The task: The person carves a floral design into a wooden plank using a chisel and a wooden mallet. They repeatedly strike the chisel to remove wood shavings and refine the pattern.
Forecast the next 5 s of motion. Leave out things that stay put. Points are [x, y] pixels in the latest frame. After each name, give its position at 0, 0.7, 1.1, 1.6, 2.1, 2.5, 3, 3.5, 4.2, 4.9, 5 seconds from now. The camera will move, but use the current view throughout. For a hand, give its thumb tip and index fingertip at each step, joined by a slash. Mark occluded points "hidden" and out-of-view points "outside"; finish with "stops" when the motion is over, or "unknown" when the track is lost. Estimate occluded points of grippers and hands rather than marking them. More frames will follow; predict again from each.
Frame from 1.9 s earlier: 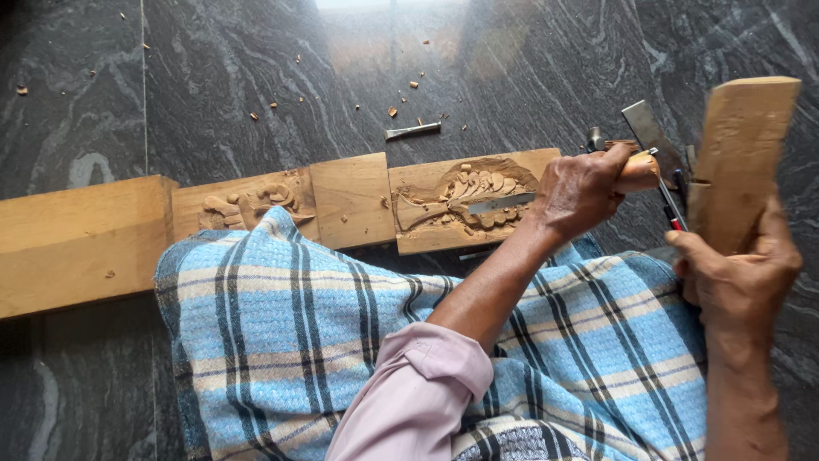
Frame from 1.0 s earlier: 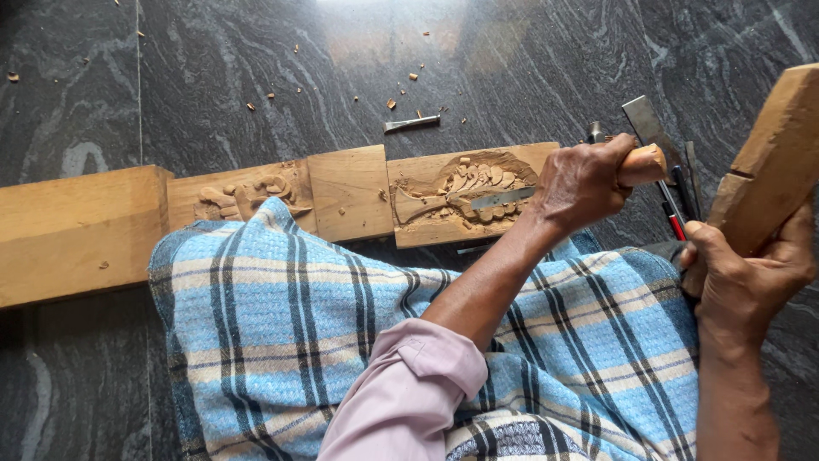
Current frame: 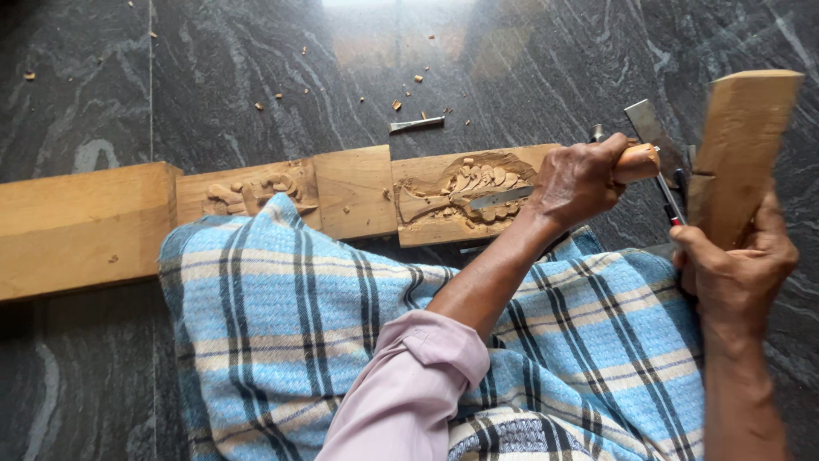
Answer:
wooden block mallet: [738, 166] [681, 175] [687, 169] [723, 168] [729, 162] [739, 163] [733, 158] [732, 159] [738, 157] stops
chisel with wooden handle: [564, 183] [560, 183] [560, 182] [568, 176] [557, 180] [561, 180] [549, 176] [558, 178] [558, 177] [578, 180] [561, 176]
left hand: [623, 175]/[629, 151] [612, 175]/[618, 157] [611, 167]/[616, 155] [629, 157]/[628, 150] [615, 175]/[621, 156] [617, 174]/[620, 156] [606, 163]/[608, 149] [617, 170]/[619, 155] [623, 167]/[611, 154] [643, 165]/[647, 153] [623, 158]/[623, 151]
right hand: [670, 224]/[711, 182] [656, 239]/[705, 177] [653, 223]/[686, 178] [668, 221]/[715, 174] [671, 214]/[723, 168] [676, 215]/[728, 170] [671, 217]/[732, 162] [671, 217]/[735, 163] [672, 209]/[726, 165] stops

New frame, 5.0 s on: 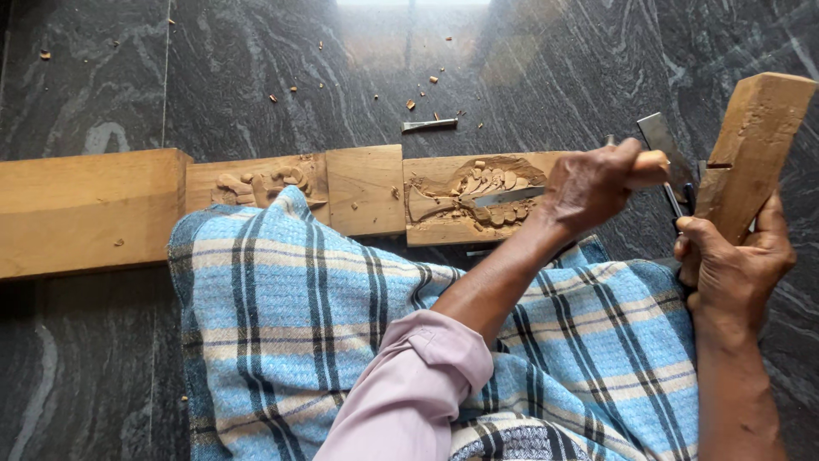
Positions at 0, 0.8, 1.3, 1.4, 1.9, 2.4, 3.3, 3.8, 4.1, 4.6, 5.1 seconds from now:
wooden block mallet: [746, 168] [745, 163] [728, 170] [742, 169] [689, 172] [766, 176] [766, 170] [760, 170] [744, 166] [760, 174] [769, 181]
chisel with wooden handle: [571, 183] [563, 182] [570, 179] [589, 184] [557, 182] [596, 207] [588, 195] [585, 192] [588, 192] [584, 192] [604, 197]
left hand: [632, 168]/[633, 162] [614, 162]/[614, 157] [646, 164]/[628, 157] [658, 173]/[652, 161] [619, 167]/[609, 160] [660, 208]/[660, 197] [650, 192]/[650, 174] [640, 188]/[638, 171] [642, 184]/[640, 174] [638, 185]/[638, 171] [666, 196]/[674, 175]
right hand: [680, 221]/[738, 177] [668, 220]/[719, 182] [673, 218]/[730, 171] [679, 218]/[725, 181] [649, 231]/[707, 168] [710, 216]/[736, 209] [699, 218]/[738, 202] [696, 219]/[727, 206] [691, 225]/[731, 191] [694, 233]/[732, 199] [707, 229]/[750, 198]

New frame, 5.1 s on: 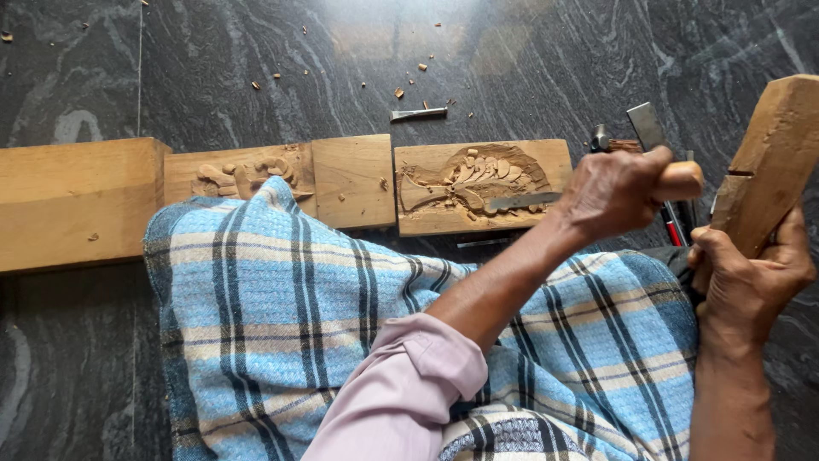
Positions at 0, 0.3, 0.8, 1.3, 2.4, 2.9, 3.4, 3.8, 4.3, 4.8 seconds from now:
wooden block mallet: [761, 177] [757, 174] [723, 174] [762, 173] [761, 162] [793, 194] [696, 170] [736, 165] [698, 169] [758, 167]
chisel with wooden handle: [595, 192] [580, 187] [571, 185] [574, 183] [565, 179] [570, 184] [565, 179] [569, 180] [564, 180] [575, 175]
left hand: [657, 191]/[666, 170] [634, 184]/[634, 169] [623, 179]/[628, 164] [635, 177]/[636, 161] [621, 164]/[622, 155] [635, 172]/[632, 163] [620, 166]/[623, 155] [625, 170]/[625, 154] [622, 177]/[621, 161] [637, 172]/[638, 153]
right hand: [699, 225]/[742, 194] [694, 226]/[741, 191] [677, 232]/[730, 182] [697, 223]/[737, 198] [686, 224]/[721, 195] [719, 216]/[757, 206] [653, 230]/[696, 200] [665, 221]/[704, 205] [653, 226]/[698, 202] [682, 211]/[717, 203]

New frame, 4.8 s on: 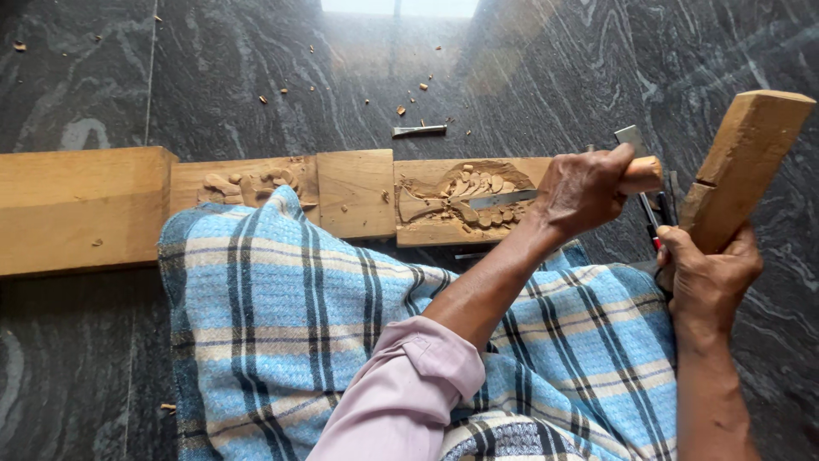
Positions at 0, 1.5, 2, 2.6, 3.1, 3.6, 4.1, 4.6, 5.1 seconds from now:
wooden block mallet: [731, 183] [720, 174] [677, 176] [669, 176] [659, 177] [722, 176] [667, 178] [659, 178] [718, 182]
chisel with wooden handle: [566, 188] [560, 181] [553, 183] [541, 185] [543, 185] [563, 191] [546, 188] [540, 187] [554, 195]
left hand: [622, 186]/[623, 168] [617, 170]/[617, 161] [613, 173]/[608, 160] [620, 176]/[599, 167] [604, 176]/[594, 168] [627, 186]/[624, 177] [601, 188]/[600, 174] [605, 181]/[594, 172] [610, 192]/[614, 180]
right hand: [664, 223]/[695, 216] [655, 223]/[687, 212] [633, 226]/[668, 211] [625, 228]/[659, 207] [625, 230]/[660, 209] [657, 219]/[689, 212] [628, 233]/[661, 212] [625, 231]/[656, 205] [656, 219]/[682, 214]

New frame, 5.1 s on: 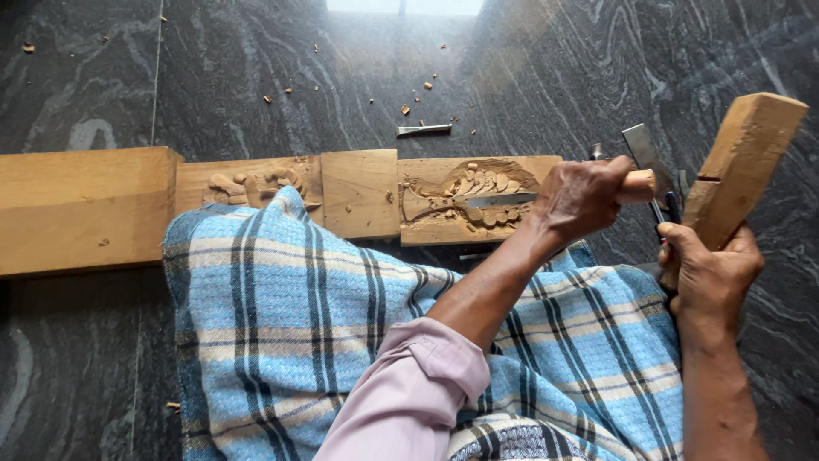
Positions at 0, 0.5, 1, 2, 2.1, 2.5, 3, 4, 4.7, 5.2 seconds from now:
wooden block mallet: [731, 181] [672, 181] [762, 199] [761, 207] [779, 204] [804, 276] [688, 292] [694, 289] [715, 293] [721, 296]
chisel with wooden handle: [562, 193] [553, 192] [606, 220] [599, 224] [597, 224] [592, 227] [587, 230] [580, 225] [589, 229] [585, 230]
left hand: [620, 191]/[623, 179] [607, 186]/[609, 170] [653, 234]/[656, 220] [642, 242]/[631, 223] [636, 240]/[628, 226] [634, 244]/[627, 231] [632, 250]/[626, 233] [624, 253]/[623, 234] [632, 252]/[628, 236] [630, 249]/[626, 234]
right hand: [666, 218]/[694, 213] [637, 235]/[672, 208] [709, 225]/[718, 213] [706, 231]/[719, 216] [720, 231]/[730, 223] [729, 300]/[778, 292] [631, 328]/[707, 293] [635, 322]/[685, 292] [645, 323]/[727, 290] [653, 320]/[715, 292]

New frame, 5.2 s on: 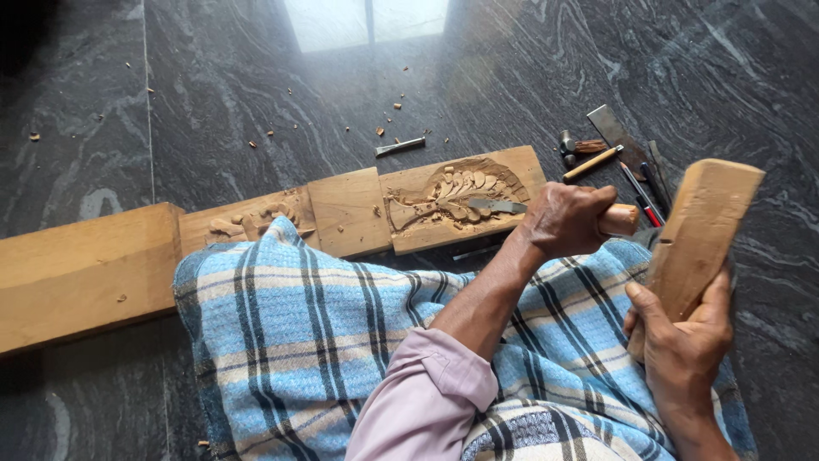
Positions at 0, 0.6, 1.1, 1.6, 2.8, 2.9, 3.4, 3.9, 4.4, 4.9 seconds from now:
wooden block mallet: [691, 251] [664, 249] [679, 238] [670, 230] [635, 197] [621, 173] [631, 173] stops
chisel with wooden handle: [554, 213] [549, 206] [547, 197] [576, 187] [456, 117] [422, 141] [343, 226] stops
small thin metal gouge: [484, 251] [484, 251] [484, 251] [484, 251] [484, 251] [484, 251] [484, 251] [498, 257] [474, 180] [436, 183]
left hand: [608, 221]/[601, 209] [606, 211]/[597, 201] [599, 200]/[594, 189] [641, 190]/[632, 180] [503, 91]/[497, 95] [484, 113]/[477, 119] [437, 191]/[433, 189] [504, 245]/[491, 248] [454, 162]/[447, 161] [429, 174]/[427, 172]
right hand: [633, 284]/[687, 248] [620, 289]/[664, 248] [631, 271]/[670, 240] [625, 263]/[655, 234] [611, 226]/[624, 199] [595, 201]/[620, 169] [608, 184]/[615, 178] [614, 180]/[618, 177] stops

